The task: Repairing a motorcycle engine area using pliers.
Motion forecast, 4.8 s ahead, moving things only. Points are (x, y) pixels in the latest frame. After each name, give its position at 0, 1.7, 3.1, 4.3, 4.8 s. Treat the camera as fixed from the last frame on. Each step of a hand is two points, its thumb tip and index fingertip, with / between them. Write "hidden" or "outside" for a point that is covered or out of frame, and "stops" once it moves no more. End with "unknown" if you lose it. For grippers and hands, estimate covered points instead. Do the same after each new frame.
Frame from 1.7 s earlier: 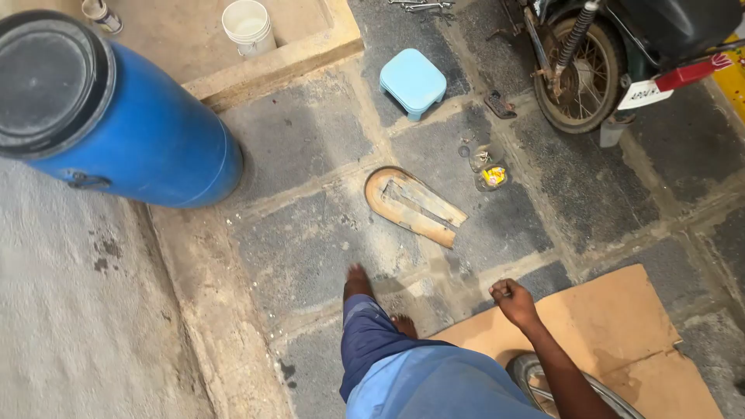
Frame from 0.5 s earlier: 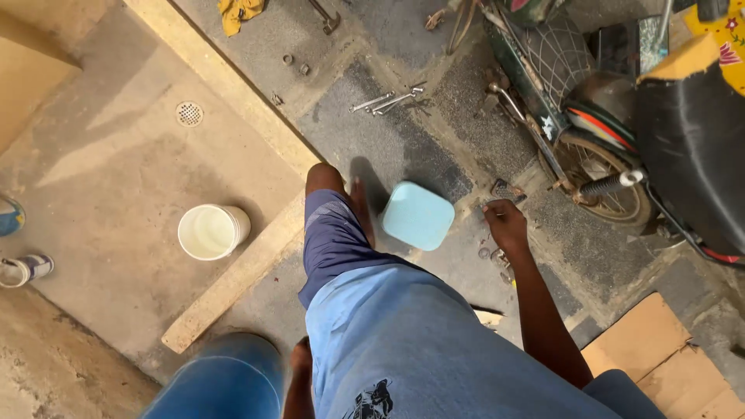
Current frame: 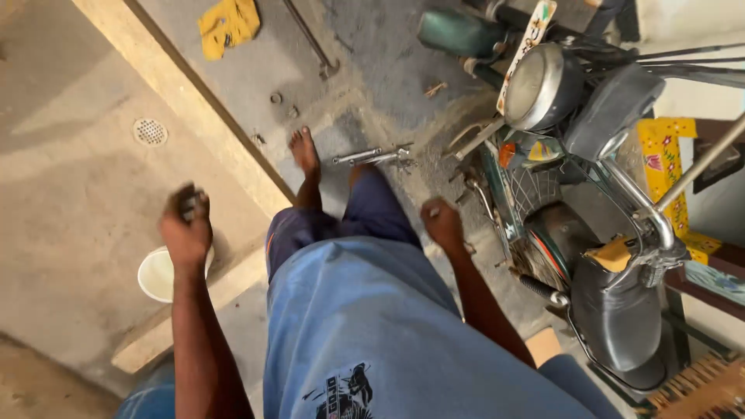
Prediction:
yellow and black handled pliers: hidden outside (421, 232) outside outside
right hand: (423, 210)/(425, 210) outside (217, 343)/(211, 346) unknown

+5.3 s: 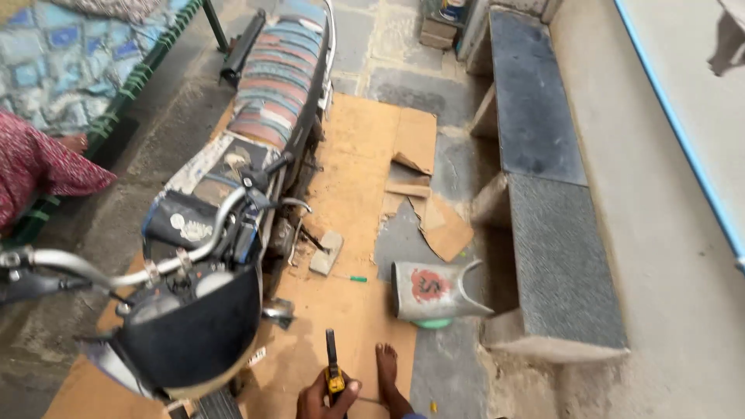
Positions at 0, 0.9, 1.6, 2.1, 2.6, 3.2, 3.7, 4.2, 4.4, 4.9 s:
yellow and black handled pliers: (335, 379) (353, 204) (371, 182) (343, 242) (345, 242) (286, 270) (262, 270) stops
left hand: (357, 384)/(352, 385) (360, 202)/(345, 187) (261, 197)/(228, 200) unknown
right hand: (490, 387)/(490, 383) (353, 223)/(342, 204) (365, 184)/(367, 182) (345, 246)/(339, 243) (345, 247)/(339, 250) (280, 275)/(281, 277) (252, 274)/(254, 277) (251, 274)/(253, 277) (252, 273)/(253, 278) (254, 272)/(256, 272)

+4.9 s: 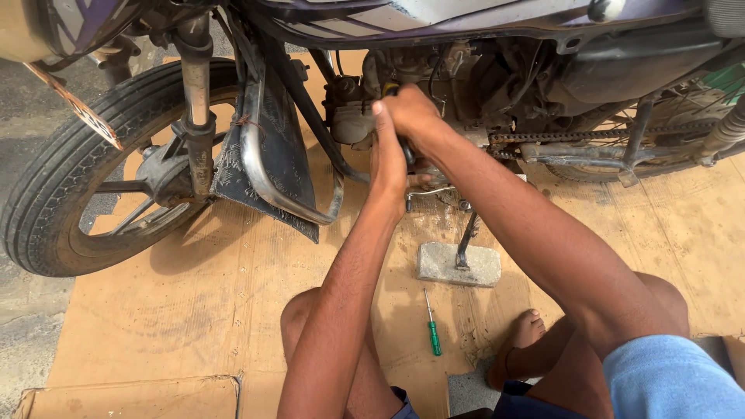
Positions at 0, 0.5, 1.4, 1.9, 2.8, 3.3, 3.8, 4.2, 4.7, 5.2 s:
yellow and black handled pliers: (397, 122) (388, 134) (389, 155) (391, 152) (378, 146) (367, 132) (373, 109) (376, 104) (373, 121) (379, 134)
left hand: (376, 111)/(404, 130) (386, 142)/(401, 144) (379, 136)/(409, 151) (383, 146)/(412, 168) (382, 145)/(395, 151) (357, 135)/(348, 131) (383, 99)/(359, 90) (393, 95)/(369, 86) (402, 114)/(385, 96) (401, 134)/(387, 118)
right hand: (386, 107)/(390, 117) (381, 123)/(377, 125) (370, 119)/(393, 120) (383, 128)/(398, 125) (365, 113)/(364, 115) (365, 128)/(362, 134) (372, 110)/(360, 126) (381, 93)/(355, 97) (365, 90)/(351, 97) (375, 105)/(361, 117)

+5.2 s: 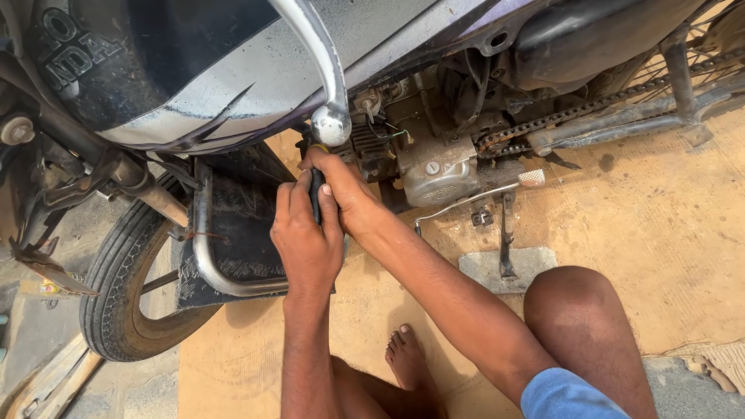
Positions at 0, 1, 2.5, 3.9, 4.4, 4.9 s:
yellow and black handled pliers: (317, 186) (338, 190) (289, 177) (297, 189) (290, 183) (317, 182)
left hand: (326, 186)/(312, 173) (338, 211)/(329, 203) (267, 163)/(273, 158) (259, 193)/(297, 195) (262, 187)/(287, 180) (309, 208)/(307, 190)
right hand: (311, 157)/(305, 169) (325, 177)/(327, 185) (300, 135)/(287, 164) (279, 155)/(293, 173) (286, 146)/(287, 172) (305, 170)/(312, 182)

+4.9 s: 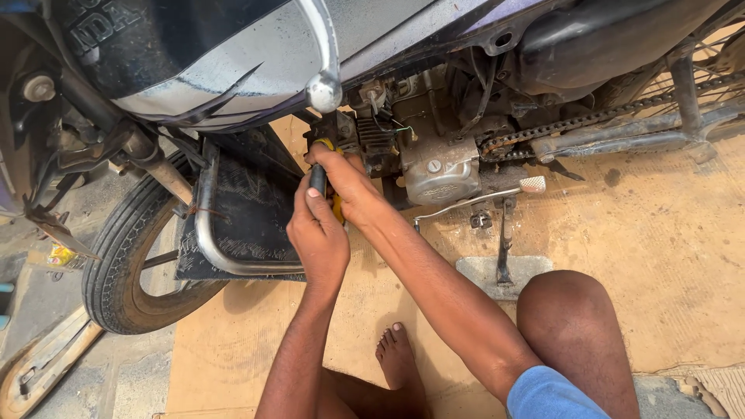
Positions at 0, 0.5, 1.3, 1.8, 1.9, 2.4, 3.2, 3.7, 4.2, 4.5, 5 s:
yellow and black handled pliers: (324, 166) (345, 168) (336, 188) (350, 167) (350, 161) (340, 139) (320, 133) (317, 136) (290, 145) (292, 142) (295, 142)
left hand: (313, 190)/(313, 173) (344, 190)/(346, 178) (327, 198)/(342, 198) (338, 182)/(348, 179) (343, 180)/(351, 178) (358, 158)/(368, 161) (332, 151)/(354, 145) (351, 144)/(367, 142) (334, 142)/(356, 135) (329, 138)/(351, 130) (337, 133)/(365, 130)
right hand: (312, 155)/(319, 167) (334, 168)/(335, 161) (313, 181)/(319, 189) (332, 163)/(338, 163) (344, 160)/(354, 152) (345, 143)/(347, 124) (313, 120)/(323, 112) (309, 144)/(295, 131) (268, 149)/(250, 146) (276, 148)/(261, 145) (301, 204)/(249, 135)

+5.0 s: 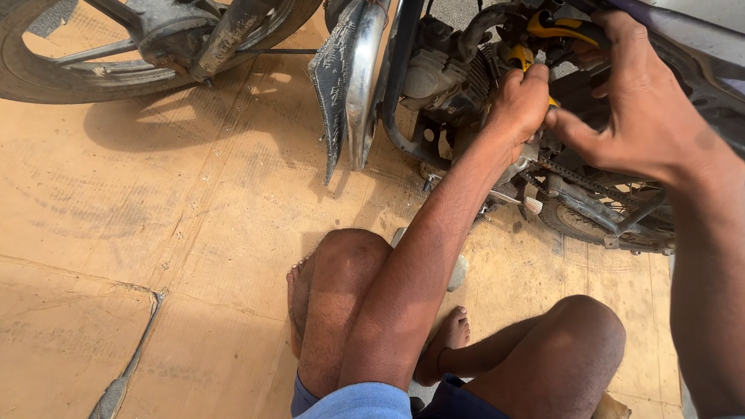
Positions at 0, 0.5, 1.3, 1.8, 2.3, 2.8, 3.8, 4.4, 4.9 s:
yellow and black handled pliers: (531, 47) (531, 46) (529, 50) (518, 67) (451, 85) (461, 94) (461, 68) (473, 71) (458, 84)
left hand: (539, 69)/(539, 85) (538, 73)/(536, 82) (536, 79)/(542, 90) (511, 93)/(515, 102) (460, 88)/(441, 95) (466, 90)/(461, 94) (472, 61)/(471, 62) (478, 68)/(479, 55) (471, 81)/(471, 72)
right hand: (555, 120)/(603, 14) (544, 126)/(602, 25) (537, 138)/(589, 49) (497, 155)/(562, 88) (464, 150)/(473, 127) (448, 120)/(458, 106) (461, 81)/(437, 76) (500, 51)/(450, 74) (463, 35)/(440, 55)

